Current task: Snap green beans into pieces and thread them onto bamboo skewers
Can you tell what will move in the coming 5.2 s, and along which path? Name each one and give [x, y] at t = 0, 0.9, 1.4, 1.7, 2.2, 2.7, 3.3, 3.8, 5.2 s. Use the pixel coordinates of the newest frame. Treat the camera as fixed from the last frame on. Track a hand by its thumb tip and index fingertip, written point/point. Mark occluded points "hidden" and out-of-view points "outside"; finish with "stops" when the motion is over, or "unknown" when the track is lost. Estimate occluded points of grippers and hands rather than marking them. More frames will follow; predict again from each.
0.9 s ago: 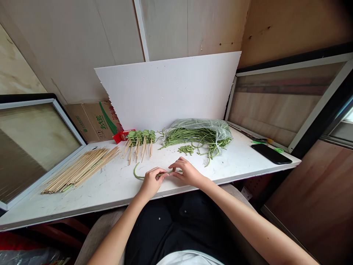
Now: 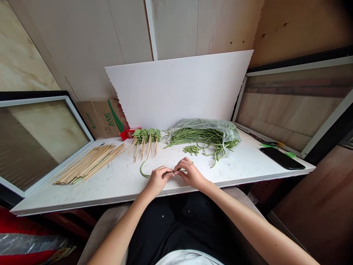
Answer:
long green bean: [149, 176] [147, 176] [147, 176] [147, 175] [149, 176] [163, 172] [152, 173] [150, 173] [166, 171]
left hand: [173, 173]/[175, 174] [172, 172]/[173, 174] [170, 172]/[175, 171] [169, 171]/[171, 163] [173, 174]/[172, 164] [170, 171]/[171, 170] [169, 175]/[173, 179] [169, 172]/[172, 171] [171, 172]/[173, 170]
right hand: [176, 172]/[174, 173] [187, 157]/[184, 158] [191, 157]/[191, 160] [184, 163]/[181, 158] [175, 172]/[172, 170] [176, 171]/[174, 169] [176, 175]/[172, 179] [185, 162]/[186, 163] [177, 168]/[175, 167]

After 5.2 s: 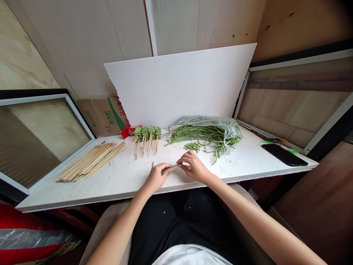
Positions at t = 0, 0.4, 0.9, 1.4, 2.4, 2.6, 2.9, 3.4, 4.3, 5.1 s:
long green bean: [167, 169] [165, 171] [167, 172] [167, 170] [159, 169] [163, 171] [165, 170] [167, 171] stops
left hand: [172, 169]/[174, 167] [173, 169]/[175, 169] [175, 168]/[178, 171] [175, 169]/[176, 175] [170, 169]/[174, 166] [171, 169]/[174, 166] [174, 170]/[171, 162] [176, 172]/[175, 165] [176, 170]/[178, 172] [172, 170]/[177, 168]
right hand: [178, 165]/[176, 164] [175, 169]/[175, 167] [175, 168]/[176, 169] [175, 170]/[176, 170] [193, 154]/[192, 154] [194, 153]/[192, 156] [190, 157]/[185, 153] [177, 168]/[175, 168] [181, 160]/[181, 160] [191, 149]/[189, 149]

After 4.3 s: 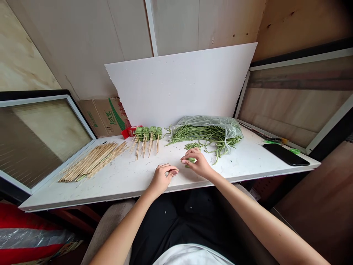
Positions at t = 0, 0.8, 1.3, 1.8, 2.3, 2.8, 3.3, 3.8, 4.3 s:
short green bean piece: hidden hidden hidden hidden [183, 164] [195, 153] [192, 156] hidden hidden
left hand: [177, 170]/[179, 172] [173, 170]/[178, 168] [174, 170]/[176, 160] [176, 171]/[177, 171] [175, 171]/[177, 175] [176, 171]/[177, 172] [177, 173]/[177, 173] [177, 173]/[176, 162] [174, 169]/[175, 168]
right hand: [182, 161]/[182, 161] [192, 149]/[190, 149] [177, 172]/[176, 169] [177, 169]/[177, 169] [178, 168]/[179, 169] [197, 153]/[194, 152] [197, 154]/[190, 153] [179, 173]/[176, 170] [179, 167]/[178, 166]

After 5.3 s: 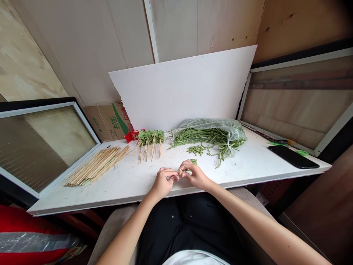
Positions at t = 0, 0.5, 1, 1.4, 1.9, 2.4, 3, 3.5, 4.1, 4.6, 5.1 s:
long green bean: [172, 177] [169, 175] [171, 177] [172, 175] [173, 167] [175, 171] [177, 177] [176, 179] [171, 170] [174, 170] [177, 165]
green bean tip: hidden hidden hidden hidden hidden hidden hidden [187, 163] [193, 152] hidden hidden
left hand: [177, 174]/[180, 180] [178, 172]/[180, 174] [181, 176]/[182, 175] [178, 176]/[178, 164] [175, 167]/[175, 168] [179, 171]/[179, 174] [180, 175]/[180, 183] [179, 171]/[181, 173] [170, 165]/[171, 165] [172, 166]/[174, 164] [97, 176]/[98, 175]
right hand: [180, 172]/[180, 175] [200, 156]/[195, 155] [203, 160]/[192, 154] [178, 173]/[177, 174] [177, 171]/[177, 172] [180, 169]/[174, 169] [180, 173]/[179, 177] [182, 164]/[183, 165] [193, 153]/[190, 153] [176, 173]/[177, 173] [179, 170]/[179, 170]

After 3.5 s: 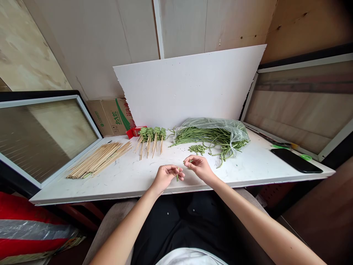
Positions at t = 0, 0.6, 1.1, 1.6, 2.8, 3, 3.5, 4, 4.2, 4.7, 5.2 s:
long green bean: [178, 177] [173, 168] [175, 167] [179, 163] [180, 161] [180, 162] [179, 163] [183, 159] [192, 152] [201, 148] [198, 149]
bamboo skewer: hidden hidden hidden hidden hidden hidden hidden [109, 152] [136, 148] [175, 157] [175, 157]
green bean tip: [189, 161] [195, 151] hidden hidden hidden hidden hidden hidden hidden hidden hidden
left hand: [181, 168]/[182, 171] [171, 162]/[172, 163] [173, 164]/[175, 162] [98, 170]/[99, 169] [98, 174]/[100, 174] [98, 174]/[100, 174] [98, 175]/[100, 175] [104, 160]/[107, 159] [128, 154]/[132, 151] [156, 164]/[159, 165] [157, 164]/[159, 165]
right hand: [184, 163]/[185, 164] [195, 152]/[192, 152] [178, 171]/[178, 171] [180, 168]/[180, 168] [181, 167]/[181, 167] [180, 167]/[181, 167] [179, 168]/[180, 168] [183, 163]/[184, 162] [192, 154]/[192, 153] [203, 148]/[201, 147] [200, 149]/[198, 150]

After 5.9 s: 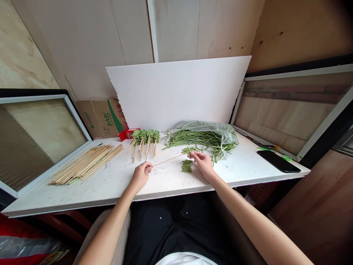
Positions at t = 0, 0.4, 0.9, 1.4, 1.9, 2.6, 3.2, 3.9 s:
left hand: [150, 167]/[152, 168] [149, 167]/[152, 169] [148, 169]/[151, 171] [148, 169]/[151, 171] [148, 169]/[151, 171] [151, 168]/[154, 170] [147, 173]/[154, 173] [151, 175]/[157, 175]
right hand: [192, 152]/[189, 154] [191, 153]/[189, 154] [190, 154]/[189, 155] [190, 155]/[189, 156] [189, 156]/[189, 156] [193, 151]/[192, 154] [191, 153]/[190, 155] [185, 157]/[185, 161]

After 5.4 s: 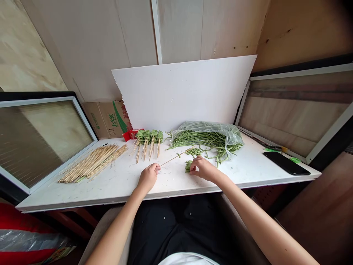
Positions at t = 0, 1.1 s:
short green bean piece: [190, 172] [199, 151]
right hand: [189, 173]/[191, 173] [200, 151]/[198, 153]

